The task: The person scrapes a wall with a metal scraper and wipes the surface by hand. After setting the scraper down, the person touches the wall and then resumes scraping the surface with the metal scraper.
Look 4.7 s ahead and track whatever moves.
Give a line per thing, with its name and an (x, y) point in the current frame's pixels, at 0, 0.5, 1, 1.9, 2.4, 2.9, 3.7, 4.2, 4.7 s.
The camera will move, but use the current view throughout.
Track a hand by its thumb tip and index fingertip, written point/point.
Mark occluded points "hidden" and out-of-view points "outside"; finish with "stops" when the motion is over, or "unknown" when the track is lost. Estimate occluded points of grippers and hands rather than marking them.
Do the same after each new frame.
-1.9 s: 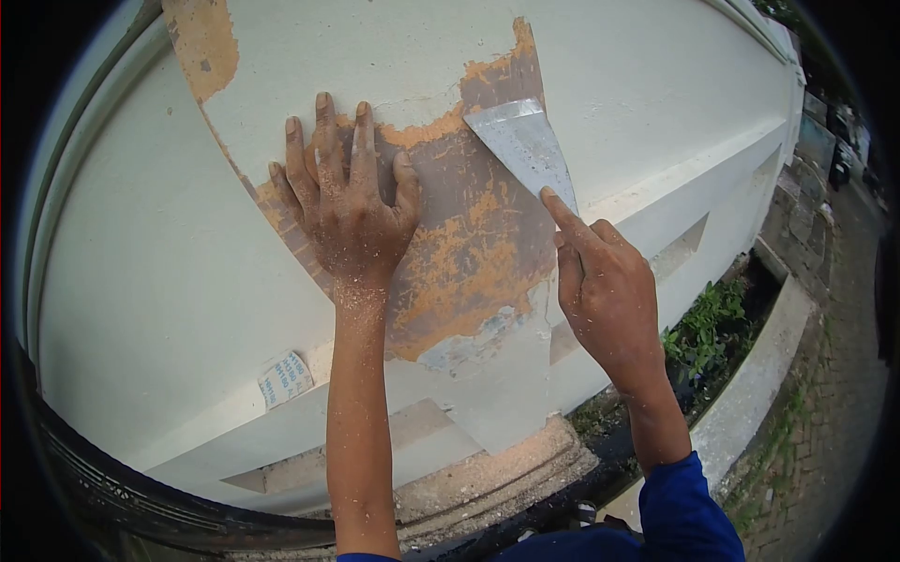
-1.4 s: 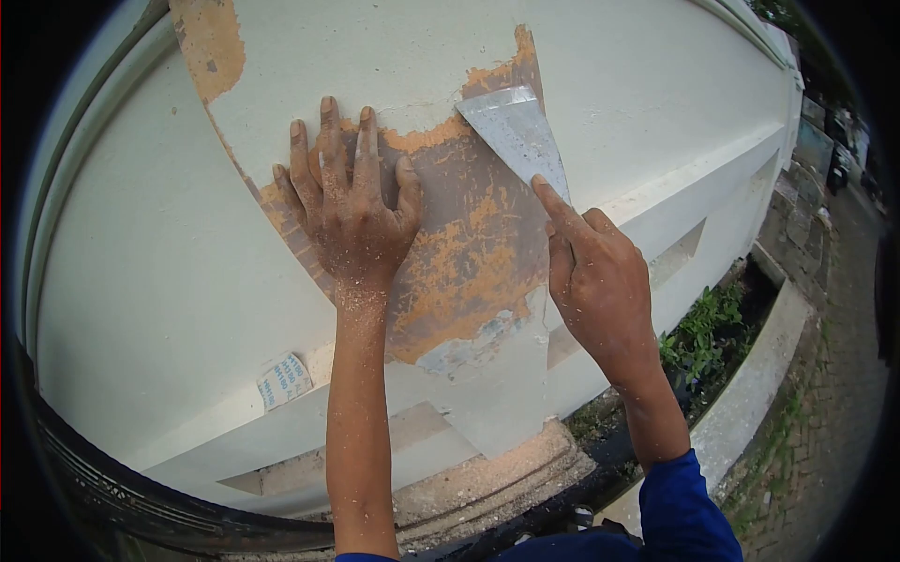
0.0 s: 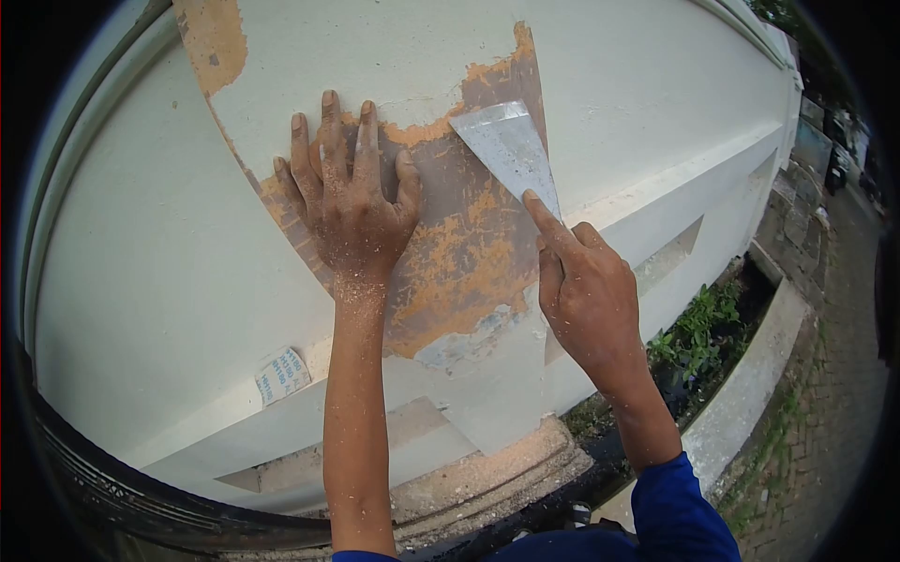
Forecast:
metal scraper: (517, 164) (519, 151) (520, 142) (528, 156) (524, 141) (519, 133) (513, 161) (517, 176) (510, 152)
right hand: (544, 252)/(537, 196) (550, 238)/(538, 184) (548, 228)/(540, 173) (553, 241)/(546, 191) (550, 227)/(543, 172) (544, 221)/(539, 167) (539, 249)/(529, 197) (540, 261)/(536, 208) (539, 239)/(530, 185)

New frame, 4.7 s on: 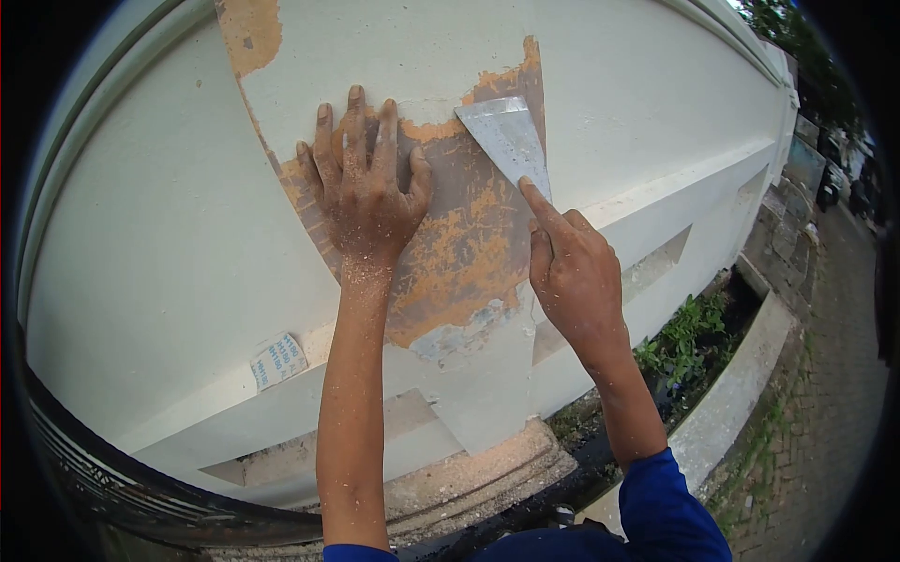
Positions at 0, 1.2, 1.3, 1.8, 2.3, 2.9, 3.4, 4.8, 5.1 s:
metal scraper: (515, 153) (519, 167) (517, 151) (514, 146) (512, 157) (507, 159) (512, 174) (506, 180) (503, 180)
right hand: (537, 233)/(531, 184) (540, 246)/(536, 197) (540, 231)/(534, 180) (533, 223)/(529, 175) (532, 238)/(528, 189) (529, 245)/(523, 194) (530, 255)/(526, 205) (524, 259)/(519, 210) (524, 260)/(518, 209)

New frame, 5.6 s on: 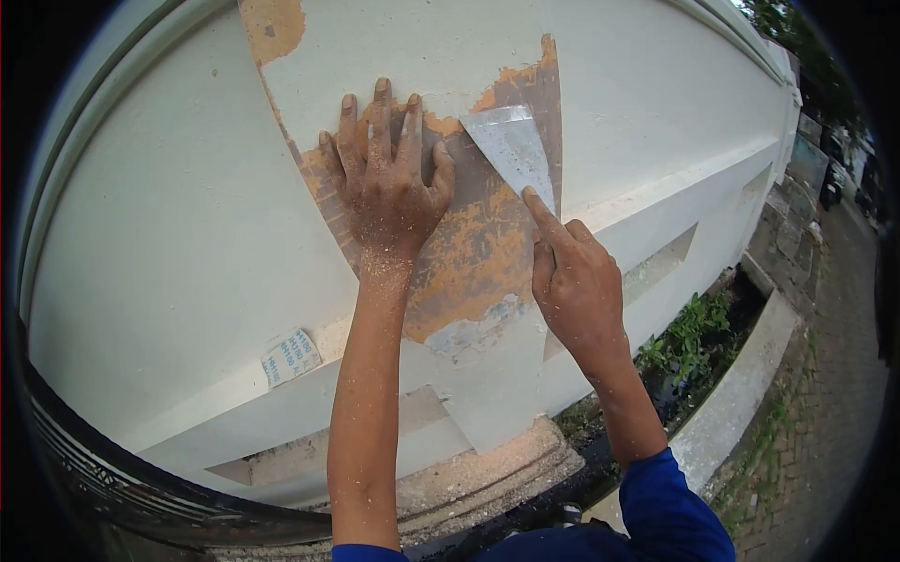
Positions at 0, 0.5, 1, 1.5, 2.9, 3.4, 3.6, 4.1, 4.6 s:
right hand: (540, 247)/(534, 196) (541, 240)/(538, 190) (543, 238)/(536, 190) (540, 253)/(532, 201) (537, 251)/(530, 202) (532, 231)/(525, 177) (535, 244)/(529, 193) (545, 252)/(537, 202) (544, 237)/(538, 185)

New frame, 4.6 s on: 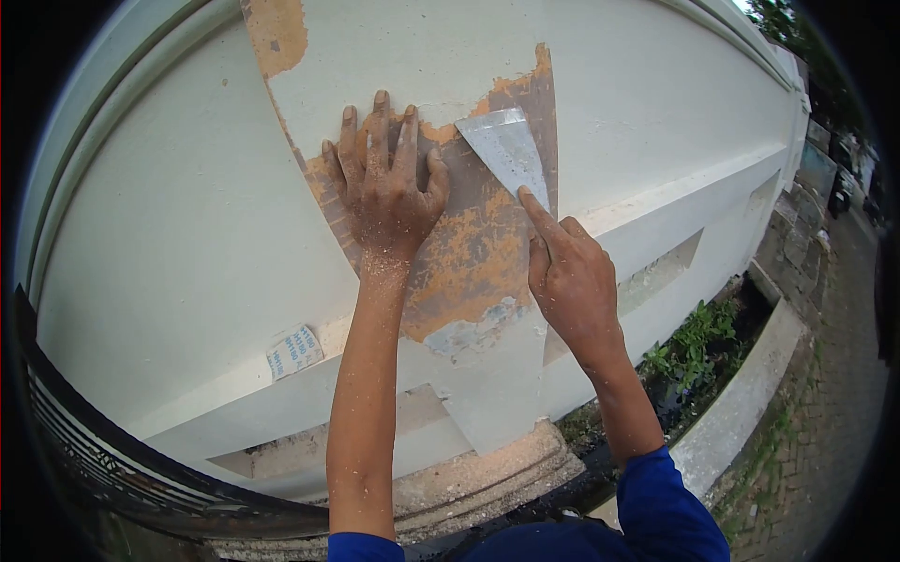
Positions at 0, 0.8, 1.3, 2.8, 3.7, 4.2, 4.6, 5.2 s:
metal scraper: (515, 163) (516, 152) (521, 161) (516, 152) (512, 148) (527, 168) (514, 141) (522, 153)
right hand: (535, 242)/(529, 192) (538, 234)/(533, 182) (545, 240)/(536, 194) (540, 232)/(533, 183) (540, 234)/(527, 182) (546, 246)/(542, 199) (533, 223)/(530, 175) (543, 235)/(538, 185)

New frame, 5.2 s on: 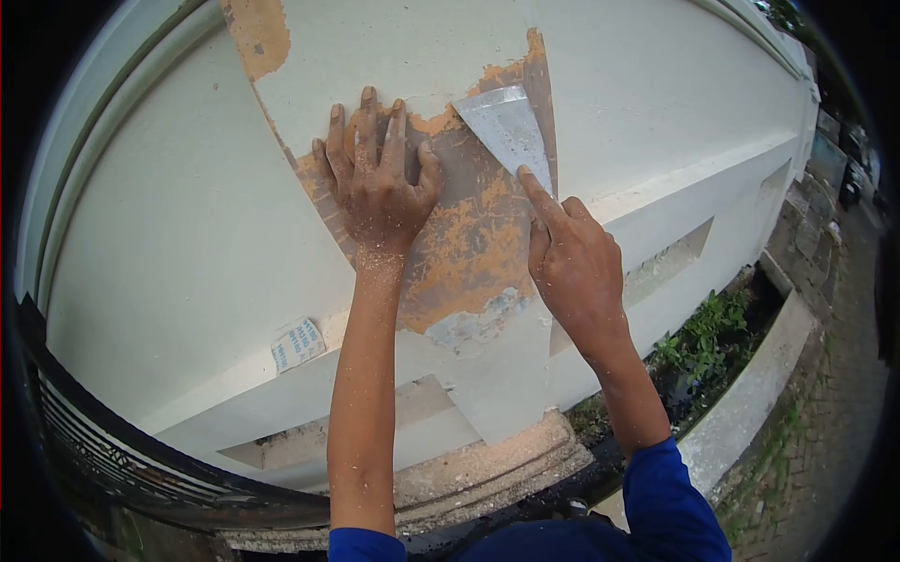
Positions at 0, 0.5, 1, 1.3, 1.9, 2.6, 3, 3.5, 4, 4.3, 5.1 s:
metal scraper: (513, 142) (516, 141) (520, 152) (515, 134) (504, 157) (497, 151) (502, 166) (499, 161) (489, 139) (493, 155) (481, 163)
right hand: (537, 226)/(531, 174) (540, 223)/(533, 172) (547, 232)/(534, 184) (540, 219)/(530, 168) (533, 240)/(518, 191) (521, 234)/(513, 182) (528, 249)/(516, 197) (523, 242)/(516, 190) (510, 221)/(503, 170) (514, 236)/(508, 187) (505, 248)/(497, 196)

